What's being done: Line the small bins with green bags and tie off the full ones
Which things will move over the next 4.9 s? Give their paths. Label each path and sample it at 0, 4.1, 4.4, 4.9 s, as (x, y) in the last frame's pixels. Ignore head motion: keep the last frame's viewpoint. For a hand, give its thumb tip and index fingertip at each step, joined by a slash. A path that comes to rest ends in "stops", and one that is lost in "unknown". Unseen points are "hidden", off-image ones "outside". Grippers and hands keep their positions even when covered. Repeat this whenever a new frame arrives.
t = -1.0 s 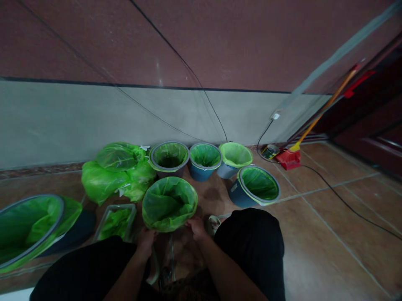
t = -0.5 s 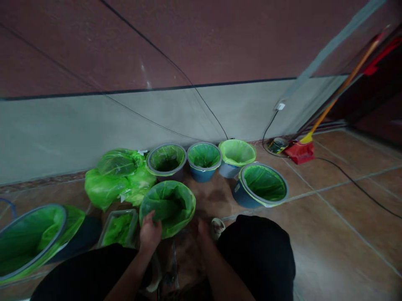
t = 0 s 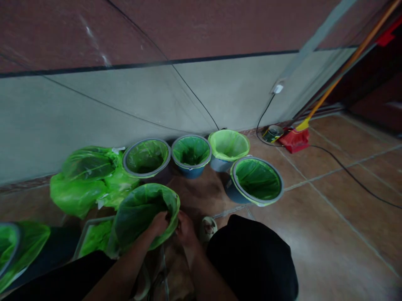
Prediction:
small bin lined with a green bag: (146, 219) (144, 223) (152, 221) (155, 220)
right hand: (174, 216)/(172, 214) (147, 201)/(146, 197) (141, 214)/(137, 212) (145, 212)/(144, 212)

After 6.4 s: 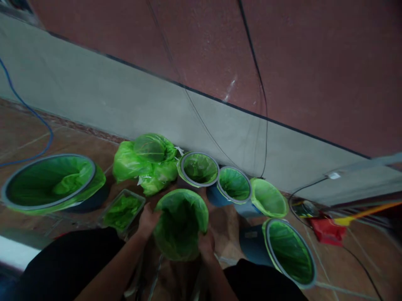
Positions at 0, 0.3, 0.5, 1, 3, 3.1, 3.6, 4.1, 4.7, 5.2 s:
left hand: (160, 211)/(158, 206) (162, 197)/(162, 200) (165, 194)/(165, 200) (167, 203)/(168, 201) (171, 196)/(168, 197) (170, 195)/(169, 198) (180, 190)/(183, 190) (176, 200)/(175, 195) (173, 191)/(169, 186) (170, 191)/(172, 194)

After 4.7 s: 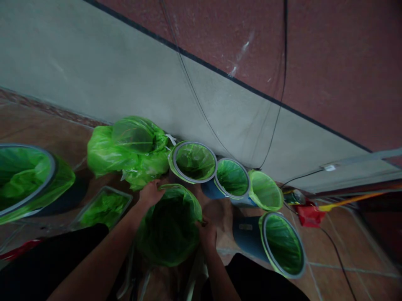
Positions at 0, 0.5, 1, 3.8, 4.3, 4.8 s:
grey bin rim ring: (194, 162) (194, 162) (194, 162) (169, 220) (172, 224) (168, 216)
left hand: (163, 190)/(159, 183) (160, 191)/(162, 193) (156, 198)/(161, 198) unknown
right hand: (199, 220)/(200, 217) (191, 196)/(188, 195) (188, 199)/(188, 200) (200, 228)/(199, 229) (201, 233)/(198, 236) unknown

